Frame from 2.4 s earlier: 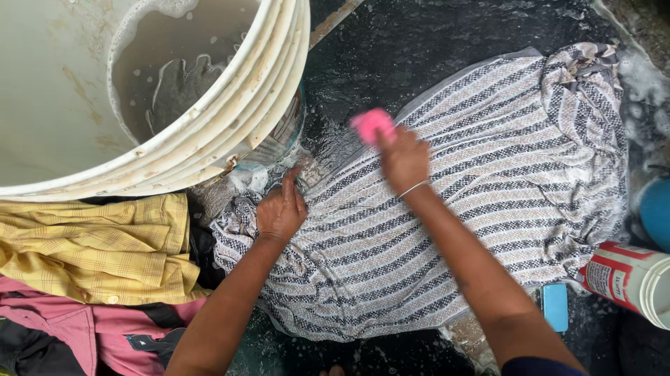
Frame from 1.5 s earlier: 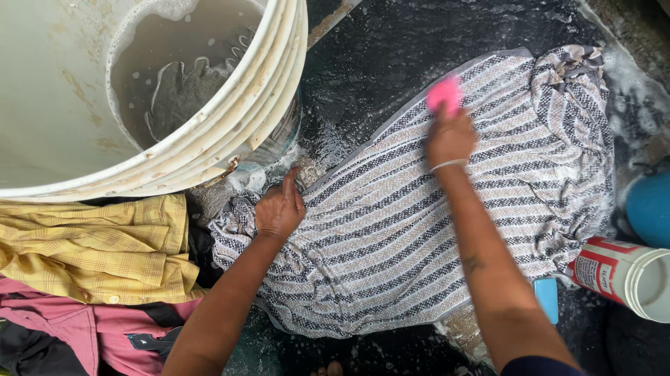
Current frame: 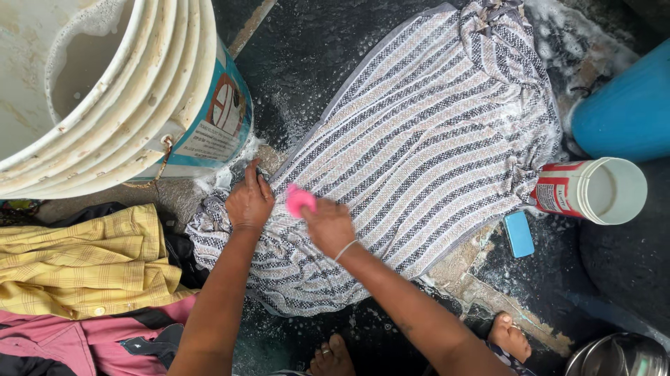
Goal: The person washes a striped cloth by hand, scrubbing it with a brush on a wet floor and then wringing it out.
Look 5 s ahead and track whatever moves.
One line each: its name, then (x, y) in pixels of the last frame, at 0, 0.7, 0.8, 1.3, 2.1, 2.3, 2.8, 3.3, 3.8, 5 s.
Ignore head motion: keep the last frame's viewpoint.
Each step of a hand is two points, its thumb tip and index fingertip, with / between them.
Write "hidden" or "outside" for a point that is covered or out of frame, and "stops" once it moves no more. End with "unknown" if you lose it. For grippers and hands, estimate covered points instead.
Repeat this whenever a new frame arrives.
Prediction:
pink scrub brush: (301, 203) (322, 190) (416, 147) (293, 201) (414, 126) (507, 115) (450, 121) (320, 166) (308, 169) (397, 118)
right hand: (326, 215)/(324, 210) (346, 202)/(341, 193) (416, 166)/(417, 158) (318, 203)/(313, 199) (415, 145)/(418, 135) (483, 126)/(497, 114) (440, 135)/(447, 128) (341, 175)/(336, 167) (320, 186)/(319, 178) (396, 146)/(397, 132)

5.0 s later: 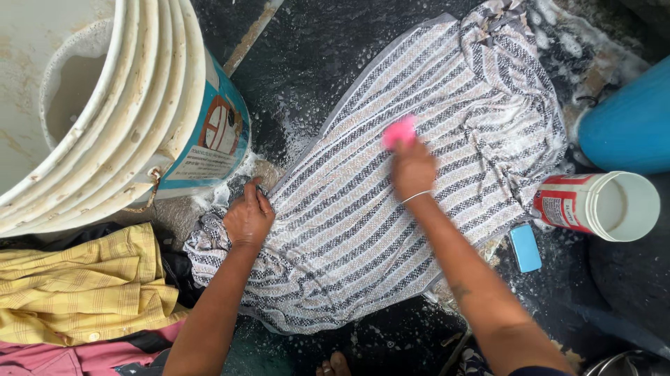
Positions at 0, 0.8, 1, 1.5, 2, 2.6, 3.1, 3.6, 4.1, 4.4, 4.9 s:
pink scrub brush: (400, 135) (276, 196) (392, 122) (281, 198) (347, 139) (373, 95) (506, 175) (503, 176) (280, 245) (482, 173) (409, 261)
grey and white striped cloth: (396, 182) (399, 178) (402, 182) (398, 182) (397, 178) (401, 179) (397, 180) (437, 214) (352, 206) (349, 215) (352, 215)
left hand: (258, 191)/(257, 177) (258, 190)/(257, 176) (258, 192)/(258, 177) (257, 193)/(256, 178) (257, 193)/(256, 177) (257, 193)/(259, 177) (285, 175)/(269, 159) (423, 292)/(436, 250) (254, 252)/(260, 239) (239, 265)/(243, 254) (348, 284)/(294, 224)
right hand: (399, 163)/(400, 149) (309, 197)/(305, 192) (395, 141)/(396, 132) (307, 205)/(297, 198) (354, 162)/(350, 150) (373, 122)/(372, 111) (492, 192)/(499, 186) (496, 196)/(503, 187) (306, 260)/(299, 252) (476, 194)/(482, 186) (411, 264)/(413, 240)

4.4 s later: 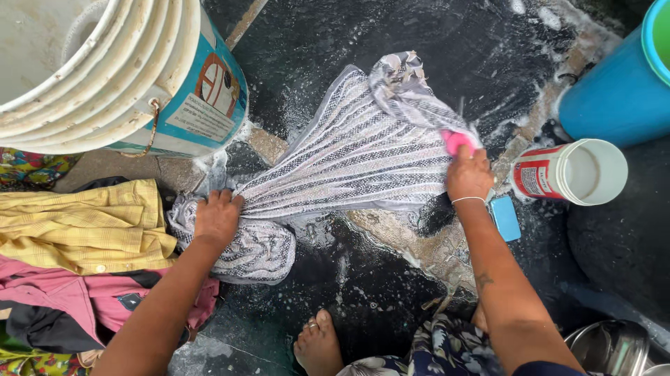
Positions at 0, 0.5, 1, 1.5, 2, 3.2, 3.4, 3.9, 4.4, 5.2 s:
pink scrub brush: (459, 144) (388, 221) (367, 248) stops
grey and white striped cloth: (335, 172) (338, 172) (329, 170) (326, 170) (370, 150) (357, 169) (356, 170) (359, 165) (382, 125) (377, 120)
left hand: (232, 212)/(236, 203) (330, 236)/(284, 178) (327, 237)/(286, 175) (327, 235)/(284, 174) (326, 236)/(285, 174) (327, 233)/(286, 172) stops
right hand: (452, 161)/(457, 153) (388, 216)/(392, 196) (410, 100)/(415, 90) (425, 100)/(423, 84) (568, 74)/(589, 75) (448, 161)/(444, 160) (442, 141)/(448, 135) (480, 69)/(483, 67) (459, 113)/(475, 90) (420, 81)/(441, 59)

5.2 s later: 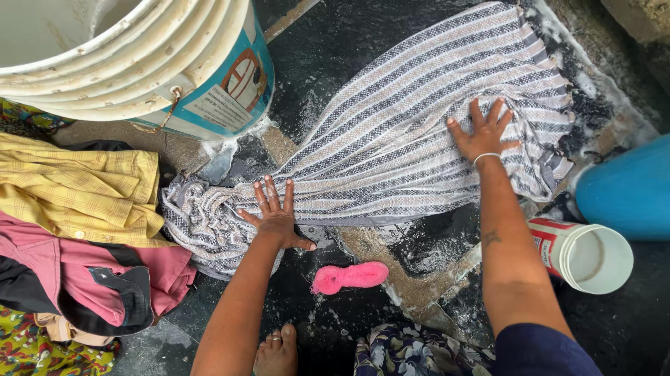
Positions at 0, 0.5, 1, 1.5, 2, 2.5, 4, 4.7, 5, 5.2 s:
pink scrub brush: (350, 277) (339, 279) (287, 204) (376, 168) (540, 147) (449, 121) (502, 78) (400, 63) (297, 149) (454, 40)
grey and white striped cloth: (393, 151) (384, 155) (385, 161) (377, 159) (376, 162) (375, 164) stops
left hand: (314, 251)/(288, 180) (316, 254)/(288, 181) (263, 223)/(256, 225) (304, 237)/(275, 196) (308, 251)/(263, 197) (309, 251)/(262, 197) (305, 255)/(258, 194) stops
right hand: (448, 122)/(475, 104) (353, 287)/(337, 274) (303, 215)/(301, 205) (376, 190)/(379, 180) (517, 160)/(531, 148) (451, 131)/(457, 128) (468, 99)/(485, 82) (390, 92)/(389, 70) (312, 153)/(318, 152) (429, 65)/(437, 50)

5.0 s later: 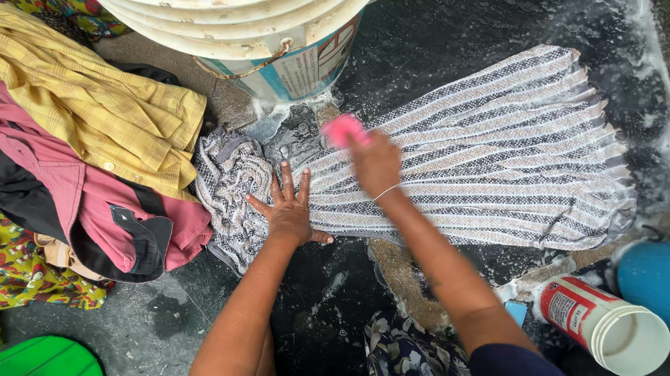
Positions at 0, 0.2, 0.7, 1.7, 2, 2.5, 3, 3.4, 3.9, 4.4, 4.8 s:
pink scrub brush: (347, 133) (549, 71) (425, 135) (479, 195) (390, 204) (345, 197) (534, 184) (458, 165) (319, 179) (510, 155) (489, 149)
right hand: (366, 143)/(370, 144) (517, 90)/(529, 76) (428, 158)/(430, 142) (461, 209)/(466, 209) (399, 221)/(402, 211) (362, 213)/(365, 205) (499, 202)/(518, 191) (454, 185)/(457, 175) (345, 196)/(343, 185) (484, 175)/(499, 161) (482, 165)/(487, 153)

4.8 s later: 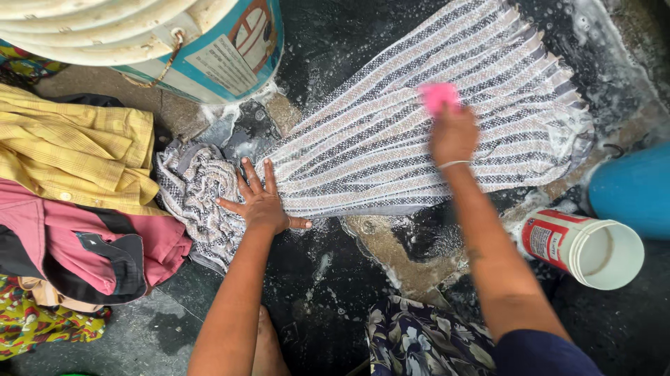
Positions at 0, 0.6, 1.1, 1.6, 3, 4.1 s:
pink scrub brush: (441, 100) (368, 109) (279, 141) (528, 85) (527, 141) (534, 143)
left hand: (312, 228)/(263, 160) (311, 228)/(263, 160) (312, 224)/(264, 158) (310, 226)/(264, 159) (416, 50)/(416, 37) (475, 153)/(492, 143)
right hand: (438, 118)/(440, 105) (379, 125)/(376, 117) (303, 151)/(300, 143) (505, 98)/(516, 99) (513, 154)/(524, 149) (517, 156)/(529, 152)

